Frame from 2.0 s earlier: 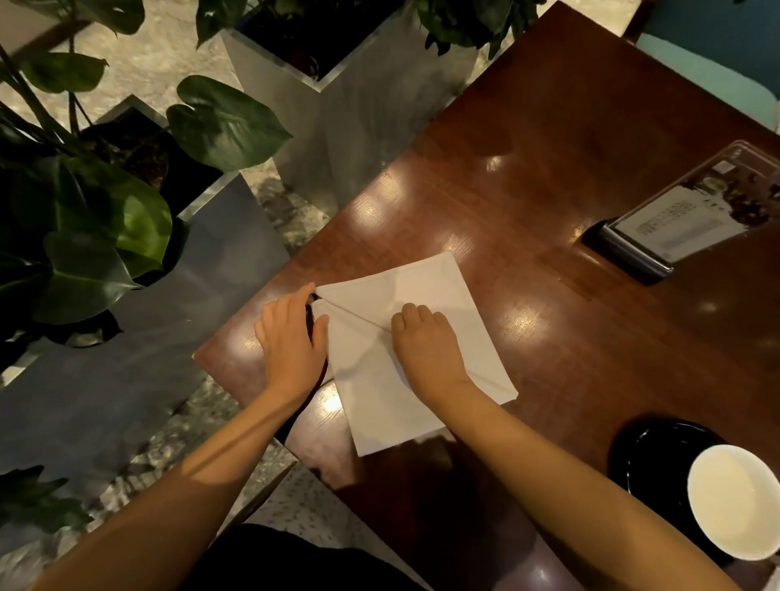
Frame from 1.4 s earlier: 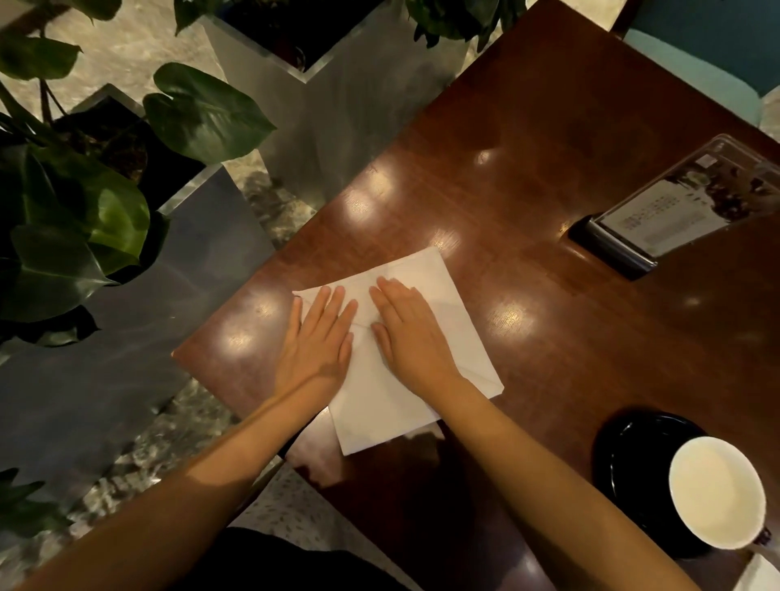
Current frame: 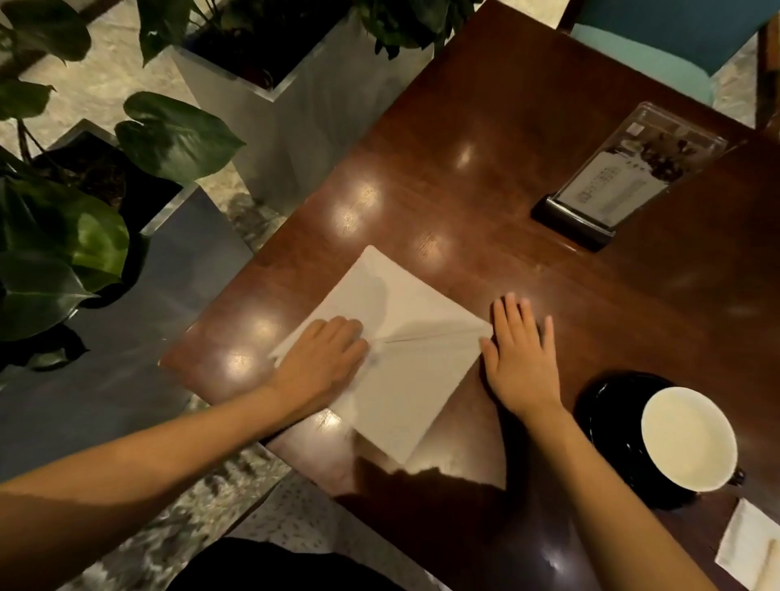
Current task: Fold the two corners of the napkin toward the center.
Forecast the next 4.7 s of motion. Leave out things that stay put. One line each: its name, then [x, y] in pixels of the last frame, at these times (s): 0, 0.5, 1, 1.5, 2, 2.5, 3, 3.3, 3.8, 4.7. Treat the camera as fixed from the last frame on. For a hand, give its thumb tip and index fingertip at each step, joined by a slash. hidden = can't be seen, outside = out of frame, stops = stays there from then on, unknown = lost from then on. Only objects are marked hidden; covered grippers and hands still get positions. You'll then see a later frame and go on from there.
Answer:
large white napkin: [385, 347] [421, 378] [417, 379] [417, 381] [418, 380] [421, 383] [416, 377] [418, 370] [456, 306] [437, 340]
left hand: [356, 355]/[352, 351] [409, 338]/[420, 327] [454, 303]/[479, 290] [460, 301]/[480, 284] [476, 289]/[487, 271] [489, 282]/[483, 287] [398, 300]/[391, 305] [350, 310]/[348, 314] [353, 250]/[363, 243] [354, 263]/[361, 262]
right hand: [485, 334]/[502, 302] [445, 357]/[456, 353] [444, 350]/[443, 356] [441, 352]/[443, 361] [443, 351]/[444, 362] [442, 357]/[443, 365] [503, 410]/[514, 403] [507, 416]/[513, 425] [573, 337]/[579, 330] [534, 336]/[533, 336]

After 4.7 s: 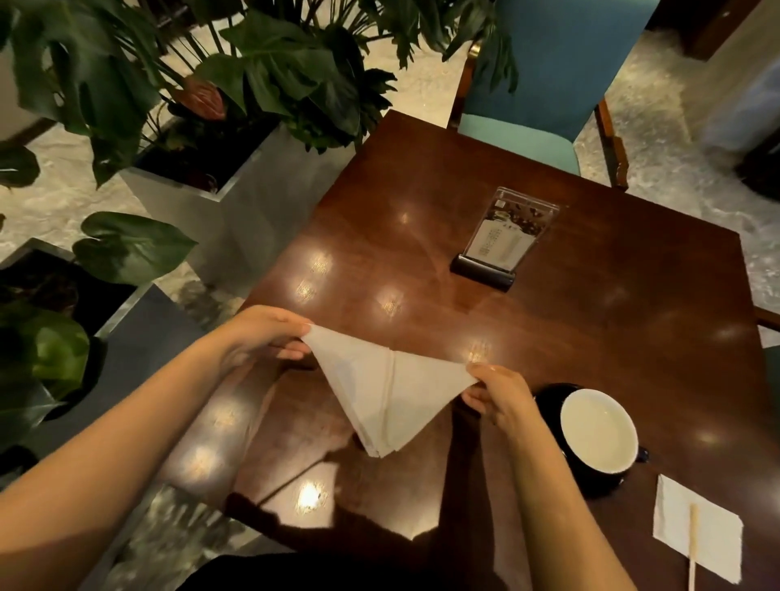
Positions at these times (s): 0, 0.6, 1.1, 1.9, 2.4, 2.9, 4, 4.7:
large white napkin: [388, 388] [389, 374] [389, 377] [385, 376] [384, 374] [385, 373] [365, 380] [351, 393]
left hand: [306, 333]/[313, 331] [377, 439]/[375, 414] [371, 422]/[373, 420] [371, 437]/[370, 401] [363, 440]/[370, 397] [379, 442]/[378, 421] [345, 429]/[340, 433] [326, 442]/[344, 421]
right hand: [467, 369]/[466, 369] [387, 426]/[392, 417] [379, 437]/[385, 429] [376, 430]/[383, 439] [370, 431]/[373, 436] [400, 424]/[387, 416] [407, 371]/[389, 334] [307, 327]/[307, 296]

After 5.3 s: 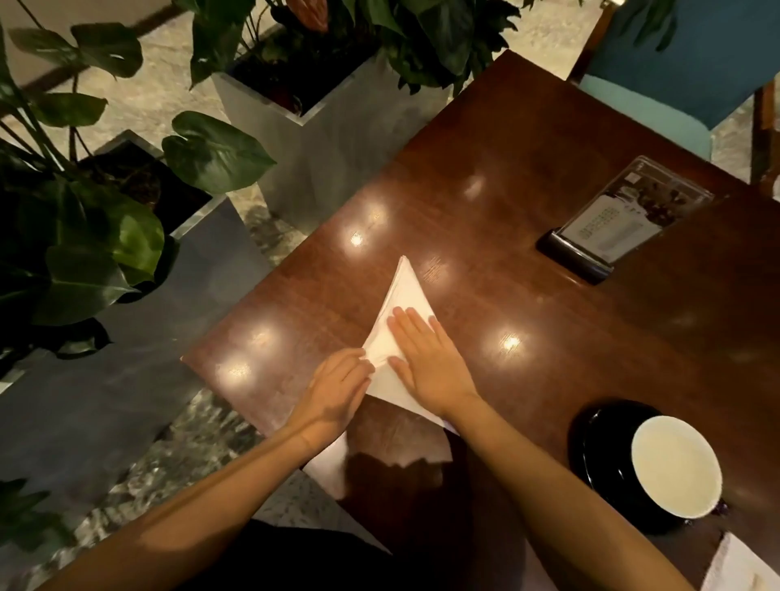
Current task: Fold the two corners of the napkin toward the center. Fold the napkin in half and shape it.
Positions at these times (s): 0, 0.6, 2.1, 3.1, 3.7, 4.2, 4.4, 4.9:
large white napkin: [396, 347] [410, 350] [397, 317] [400, 326] [396, 340] [387, 342] [391, 320] [398, 330]
left hand: [371, 374]/[371, 370] [369, 378]/[368, 377] [366, 365]/[360, 373] [389, 380]/[379, 337] [388, 393]/[375, 347] [387, 399]/[372, 353] [388, 398]/[374, 355] [371, 419]/[355, 373]
right hand: [394, 355]/[397, 319] [441, 430]/[430, 392] [396, 263]/[397, 267] [420, 262]/[416, 267] [371, 276]/[377, 245] [371, 286]/[378, 250] [381, 333]/[382, 299] [423, 307]/[421, 275]

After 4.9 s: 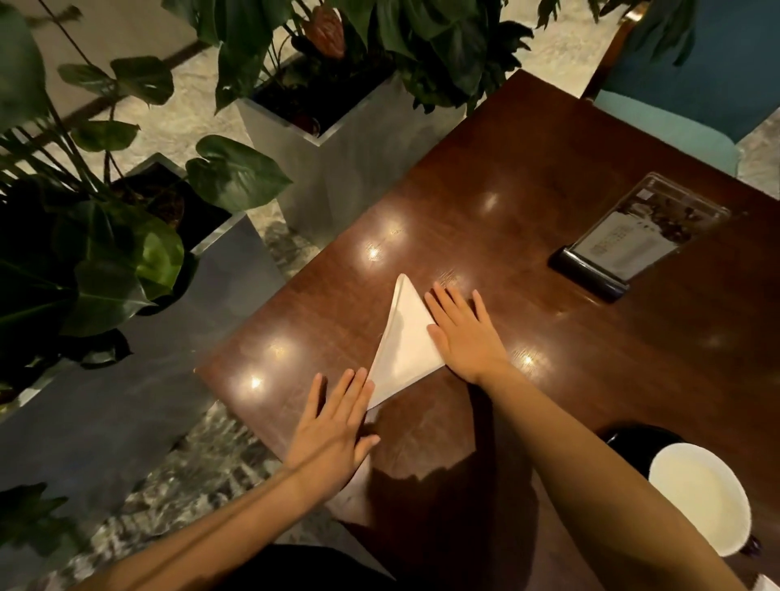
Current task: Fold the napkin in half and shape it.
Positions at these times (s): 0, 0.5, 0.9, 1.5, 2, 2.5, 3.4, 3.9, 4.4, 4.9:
large white napkin: [406, 346] [412, 327] [423, 340] [443, 369] [468, 374] [480, 395] [523, 398] [560, 397] [543, 400] [545, 405]
left hand: [377, 436]/[362, 389] [407, 381]/[405, 372] [415, 363]/[416, 358] [439, 328]/[449, 341] [449, 367]/[441, 396] [478, 379]/[469, 400] [499, 424]/[490, 433] [543, 439]/[536, 434] [512, 452]/[513, 440] [510, 450]/[508, 438]
right hand: [430, 323]/[429, 291] [460, 352]/[433, 325] [444, 358]/[437, 340] [454, 316]/[471, 342] [481, 326]/[493, 356] [493, 336]/[507, 368] [574, 373]/[563, 364] [591, 364]/[573, 357] [573, 357]/[567, 357] [594, 386]/[580, 375]

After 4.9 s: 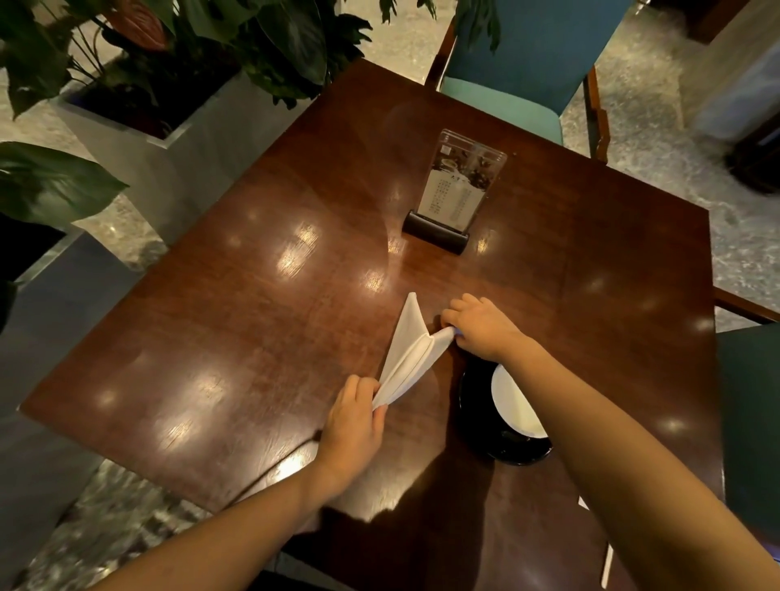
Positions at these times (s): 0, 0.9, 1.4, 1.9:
left hand: [384, 401]/[381, 391] [378, 417]/[372, 422] [381, 419]/[372, 404] [379, 400]/[373, 395]
right hand: [451, 328]/[441, 321] [404, 296]/[413, 308] [399, 290]/[412, 302] [397, 287]/[408, 298]

